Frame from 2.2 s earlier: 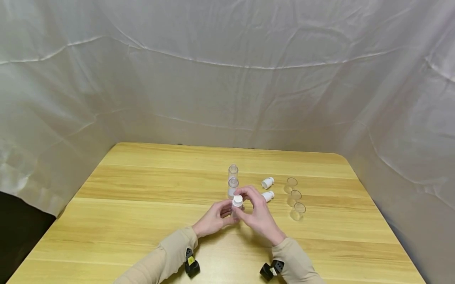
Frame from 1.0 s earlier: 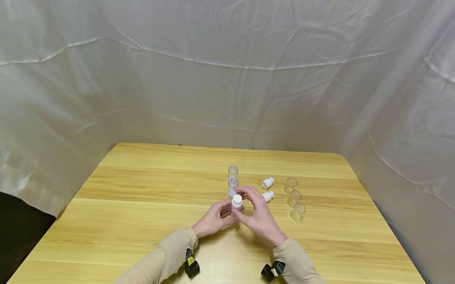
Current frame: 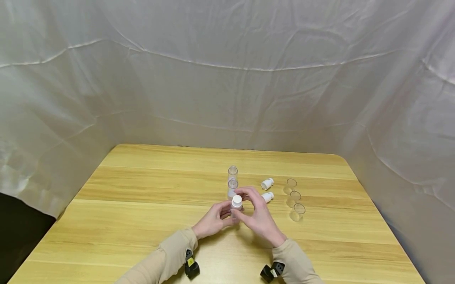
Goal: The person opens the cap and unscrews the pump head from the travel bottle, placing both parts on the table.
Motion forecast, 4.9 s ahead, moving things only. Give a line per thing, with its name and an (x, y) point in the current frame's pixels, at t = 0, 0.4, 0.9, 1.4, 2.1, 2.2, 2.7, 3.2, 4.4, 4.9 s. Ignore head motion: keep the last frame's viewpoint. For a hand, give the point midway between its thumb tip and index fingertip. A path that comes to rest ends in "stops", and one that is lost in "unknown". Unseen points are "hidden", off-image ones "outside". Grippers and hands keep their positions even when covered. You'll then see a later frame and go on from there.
white pump head: (237, 203) (237, 203) (237, 203) (239, 200) (246, 195) (248, 196) (264, 208) (268, 213) stops
right hand: (234, 202) (234, 202) (234, 201) (238, 199) (246, 195) (248, 195) (263, 207) (269, 211) stops

